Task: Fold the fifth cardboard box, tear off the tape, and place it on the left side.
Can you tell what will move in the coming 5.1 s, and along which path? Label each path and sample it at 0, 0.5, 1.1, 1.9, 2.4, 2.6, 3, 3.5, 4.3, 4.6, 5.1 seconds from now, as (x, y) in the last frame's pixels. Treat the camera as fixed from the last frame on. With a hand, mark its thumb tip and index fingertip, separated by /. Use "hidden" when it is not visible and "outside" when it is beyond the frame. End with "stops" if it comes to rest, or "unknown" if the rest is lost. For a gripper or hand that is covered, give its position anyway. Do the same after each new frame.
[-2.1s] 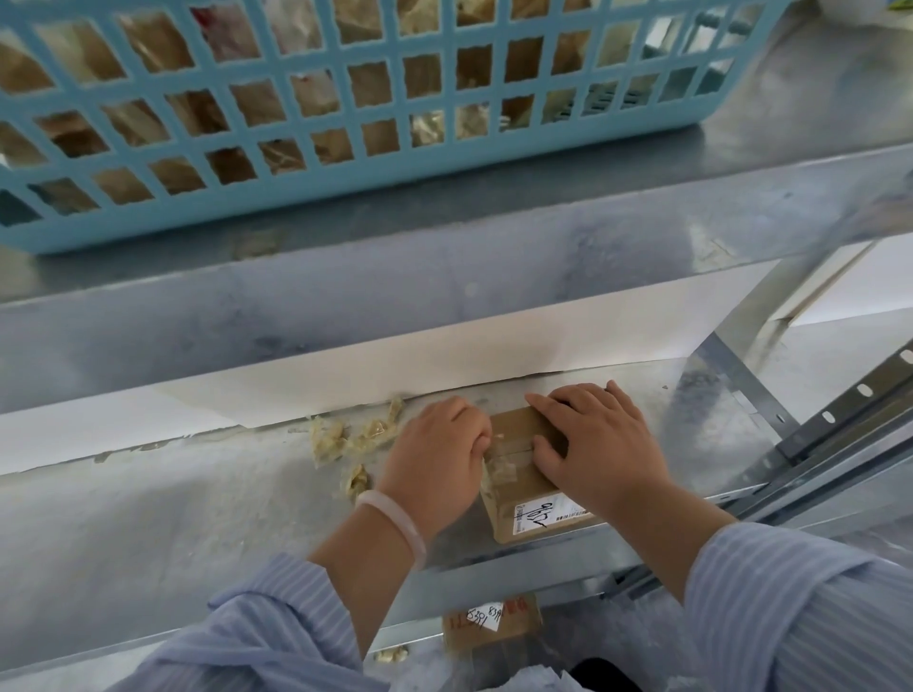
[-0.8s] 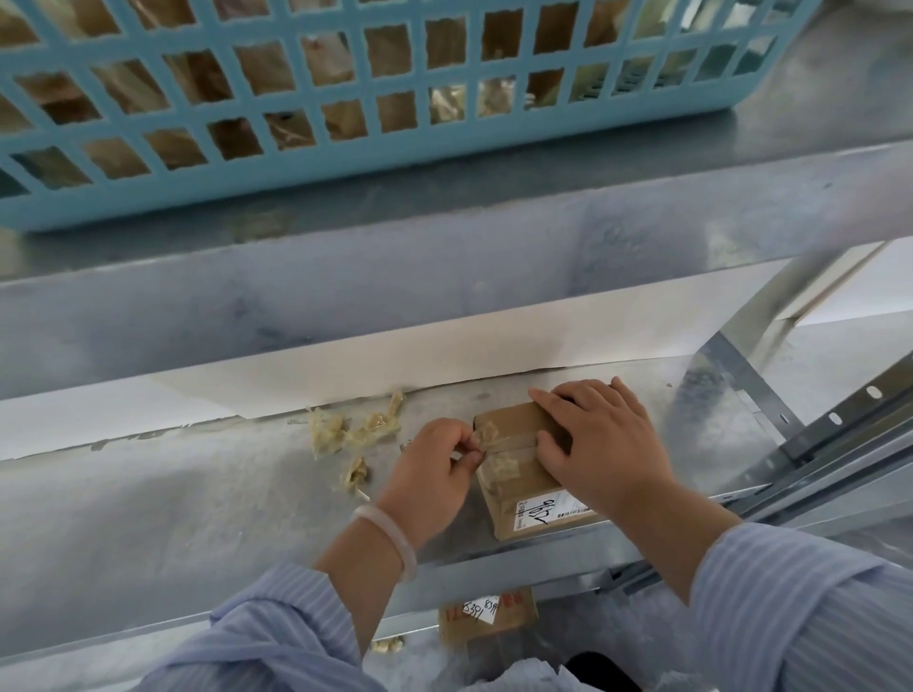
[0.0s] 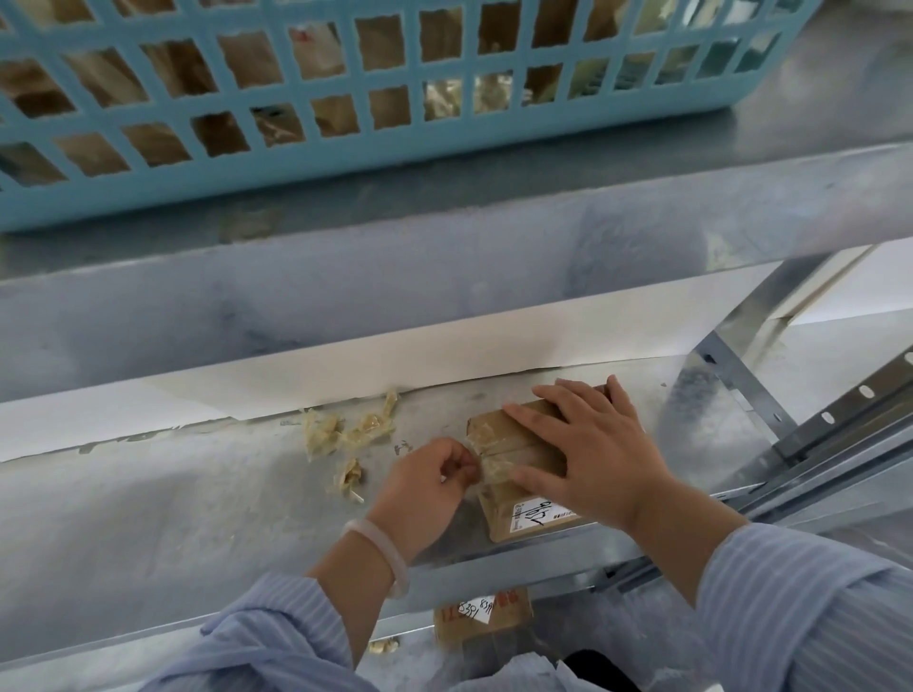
strip of clear yellowish packing tape: (495, 459) (494, 461) (479, 432) (478, 428) (470, 429) (468, 439) (475, 443) (513, 437) (530, 435) (538, 436) (551, 437)
left hand: (475, 468)/(483, 469) (469, 462)/(478, 455) (453, 427)/(435, 410) (469, 404)/(460, 373) (465, 421)/(461, 390) (468, 438)/(467, 392) (469, 447)/(457, 393) (499, 480)/(491, 406) (508, 474)/(497, 413) stops
right hand: (513, 460)/(509, 400) (512, 501)/(506, 395) (531, 488)/(518, 421) (531, 487)/(518, 424) (462, 421)/(463, 422) (461, 423)/(469, 426) (481, 423)/(490, 439) (521, 428)/(532, 427) (536, 432)/(539, 407) (487, 440)/(485, 449) (563, 424)/(579, 430)

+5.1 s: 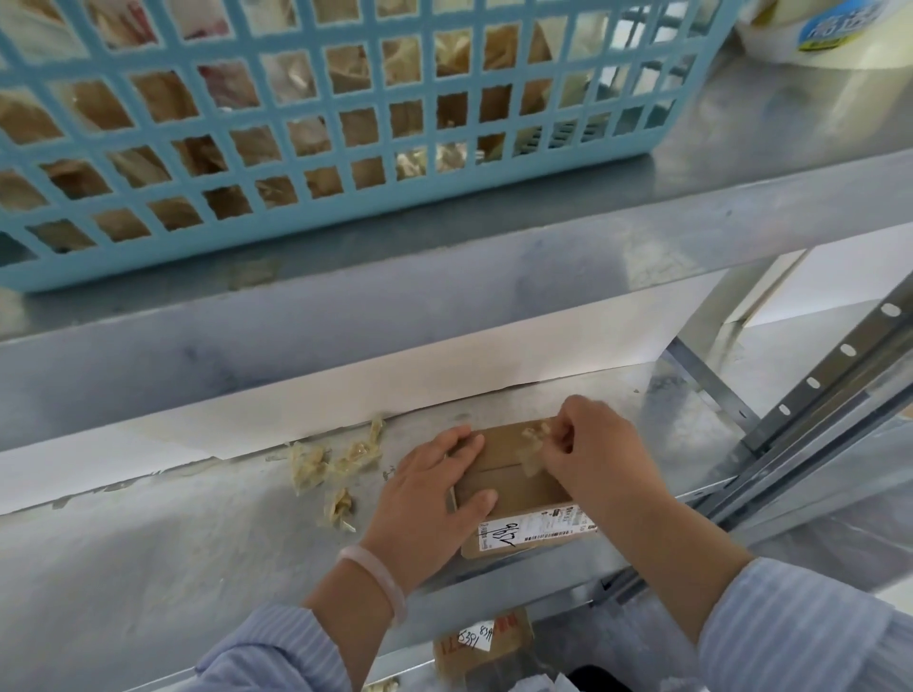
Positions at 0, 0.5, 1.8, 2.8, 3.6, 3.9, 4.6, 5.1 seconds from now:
strip of clear yellowish packing tape: (534, 448) (521, 442) (561, 450) (596, 435) (596, 453) stops
left hand: (493, 487)/(482, 429) (493, 486)/(508, 446) (528, 476)/(521, 432) (563, 472)/(563, 417) (562, 474)/(555, 433) (563, 474)/(561, 424) stops
right hand: (544, 435)/(559, 440) (534, 459)/(533, 446) (561, 441)/(570, 447) (601, 431)/(611, 439) (624, 491)/(627, 495) (626, 484)/(631, 495) (636, 477)/(640, 478) (627, 476)/(626, 474)

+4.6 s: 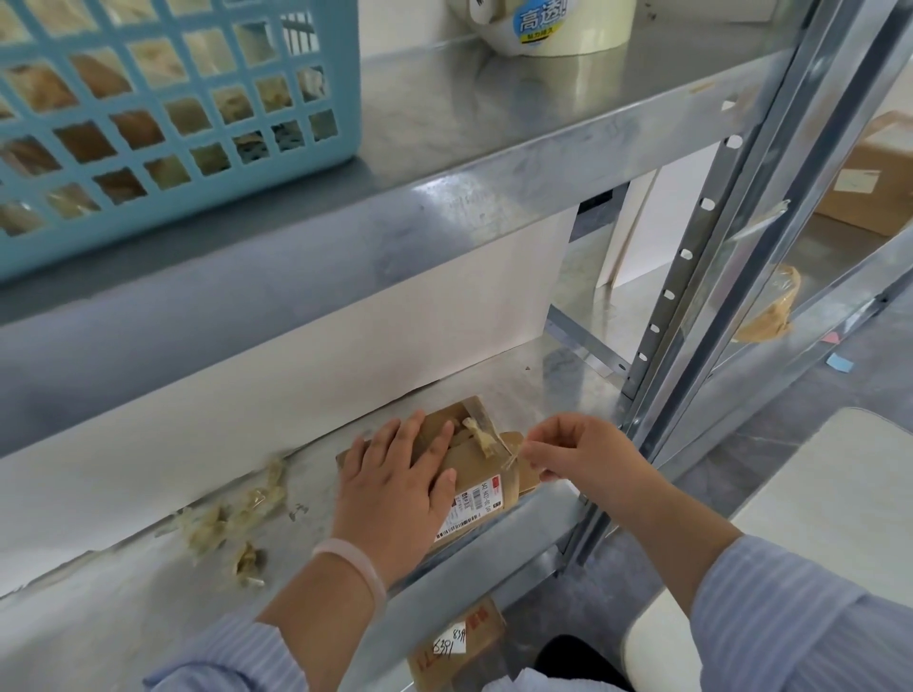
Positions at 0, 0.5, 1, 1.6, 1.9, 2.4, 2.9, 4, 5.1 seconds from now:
strip of clear yellowish packing tape: (486, 439) (484, 437) (483, 439) (489, 443) (488, 443) (487, 431) (483, 458) (490, 467) (516, 455)
left hand: (448, 469)/(446, 422) (445, 469)/(447, 421) (448, 472)/(449, 432) (448, 474)/(448, 435) (448, 472)/(449, 432) (448, 475)/(451, 439) (440, 483)/(457, 443) (437, 493)/(457, 455) (438, 490)/(458, 451)
right hand: (518, 452)/(522, 453) (510, 454)/(507, 452) (508, 425)/(505, 423) (526, 434)/(513, 445) (515, 459)/(499, 438) (507, 434)/(512, 439) (517, 401)/(500, 403) (485, 419)/(494, 420) (500, 410)/(493, 416)

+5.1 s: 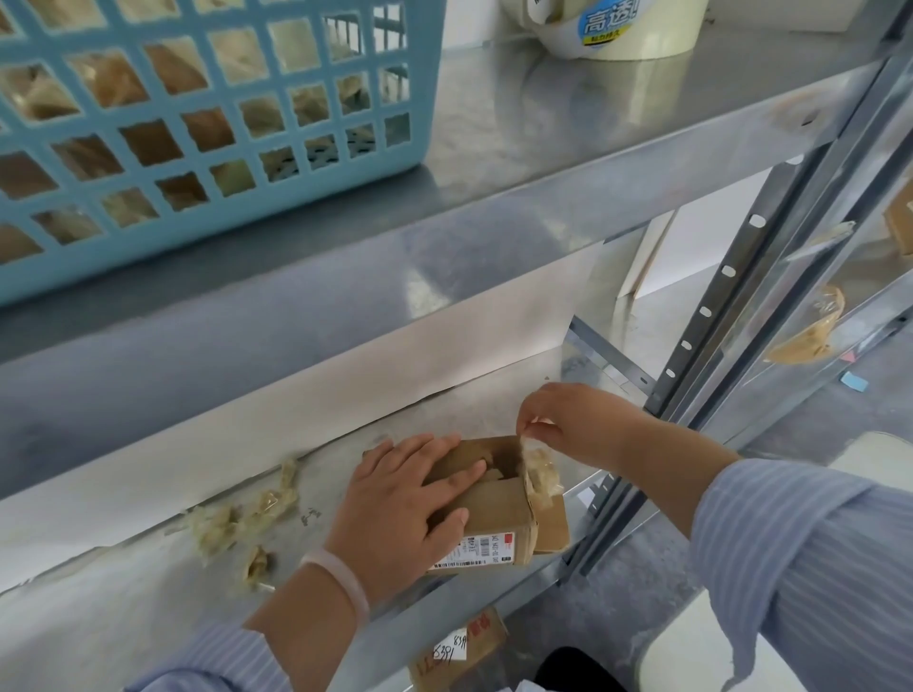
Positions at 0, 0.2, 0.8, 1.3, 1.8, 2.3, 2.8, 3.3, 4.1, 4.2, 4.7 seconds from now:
small brown cardboard box: (459, 504) (459, 504) (460, 503) (460, 503) (461, 502) (461, 502) (458, 502) (438, 509) (428, 504) (428, 501) (431, 509)
strip of clear yellowish packing tape: (539, 471) (541, 469) (543, 469) (512, 466) (527, 455) (537, 469) (552, 439) (472, 407) stops
left hand: (460, 504)/(480, 464) (461, 503)/(480, 461) (463, 502)/(480, 461) (462, 504)/(479, 461) (462, 503)/(480, 460) (461, 502)/(480, 461) (464, 503)/(476, 453) (370, 474)/(361, 460) (409, 525)/(353, 451) (430, 524)/(355, 451) (342, 556)/(331, 455)
right hand: (523, 423)/(515, 428) (533, 424)/(531, 433) (533, 425)/(537, 415) (501, 489)/(504, 432) (527, 469)/(533, 448) (531, 461)/(532, 450) (547, 429)/(558, 425) (515, 448)/(522, 452) (463, 516)/(473, 428) (445, 512)/(480, 423) (542, 481)/(517, 421)

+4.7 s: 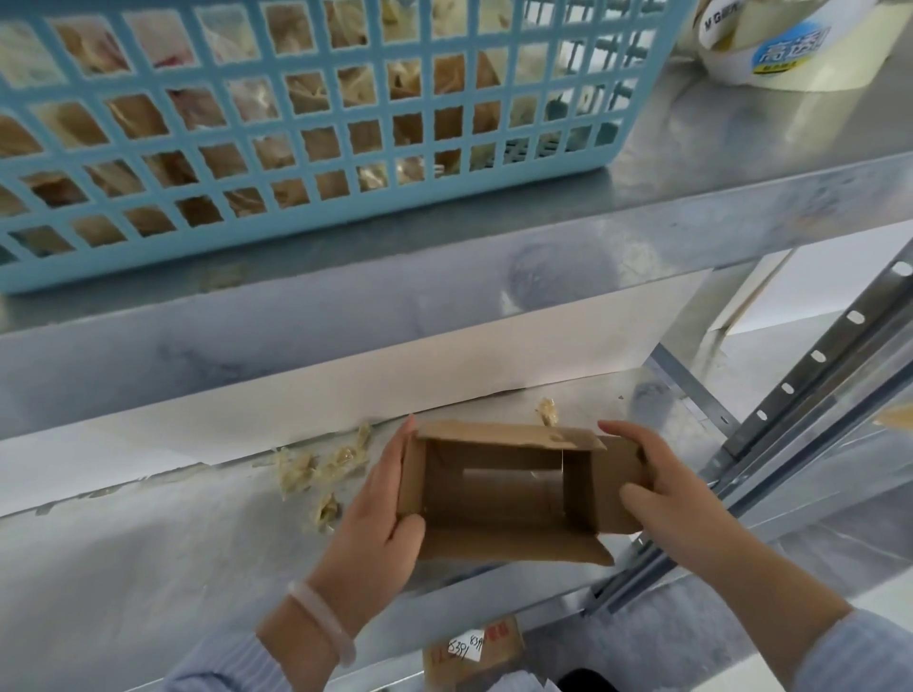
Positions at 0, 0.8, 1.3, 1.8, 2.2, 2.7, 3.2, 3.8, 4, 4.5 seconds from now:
small brown cardboard box: (504, 492) (541, 529) (532, 526) (525, 532) (524, 522) (519, 523) (511, 521) (510, 524) (511, 527) (520, 551)
left hand: (417, 515)/(427, 421) (476, 530)/(494, 483) (476, 461)/(476, 446) (476, 486)/(459, 460) (501, 533)/(493, 469) (522, 546)/(499, 483) (521, 541)/(499, 472) (487, 543)/(456, 470) (486, 542)/(457, 469) (451, 564)/(432, 516)
right hand: (612, 492)/(597, 429) (608, 529)/(606, 520) (617, 522)/(610, 501) (608, 530)/(605, 516) (605, 537)/(615, 521) (525, 527)/(526, 472) (523, 520)/(534, 461) (557, 518)/(575, 450) (557, 516)/(573, 452) (596, 550)/(616, 494)

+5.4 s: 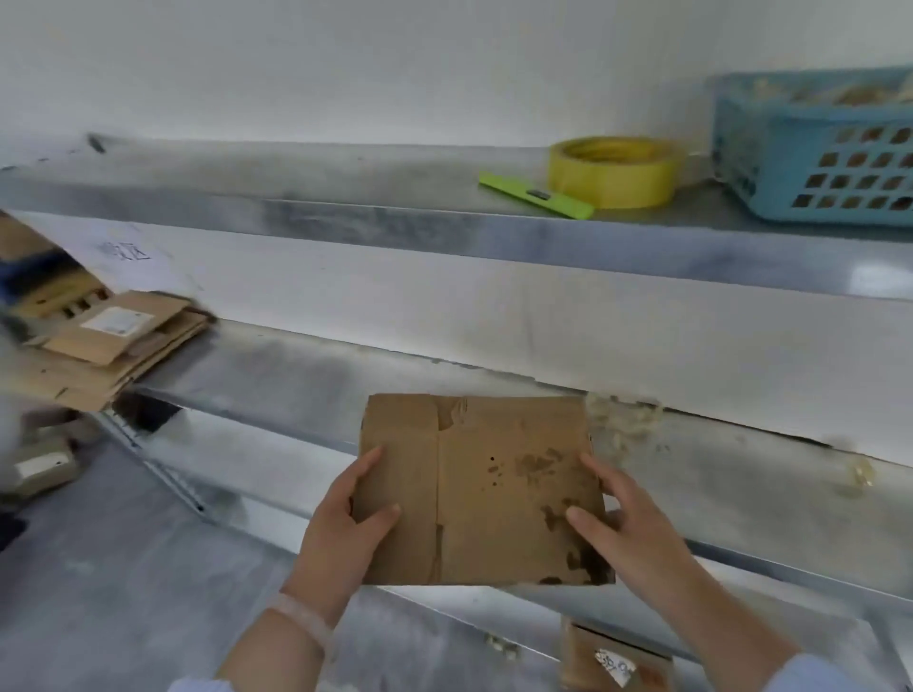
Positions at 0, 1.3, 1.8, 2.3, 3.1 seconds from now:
small brown cardboard box: (482, 489) (63, 331) (85, 318) (85, 323) (96, 327)
left hand: (396, 503)/(383, 446) (13, 344)/outside (61, 321)/(72, 301) (90, 341)/(121, 316) (92, 335)/(121, 317)
right hand: (564, 507)/(580, 452) (117, 324)/(137, 296) (93, 325)/(129, 300) (77, 330)/(111, 304) (69, 336)/(118, 310)

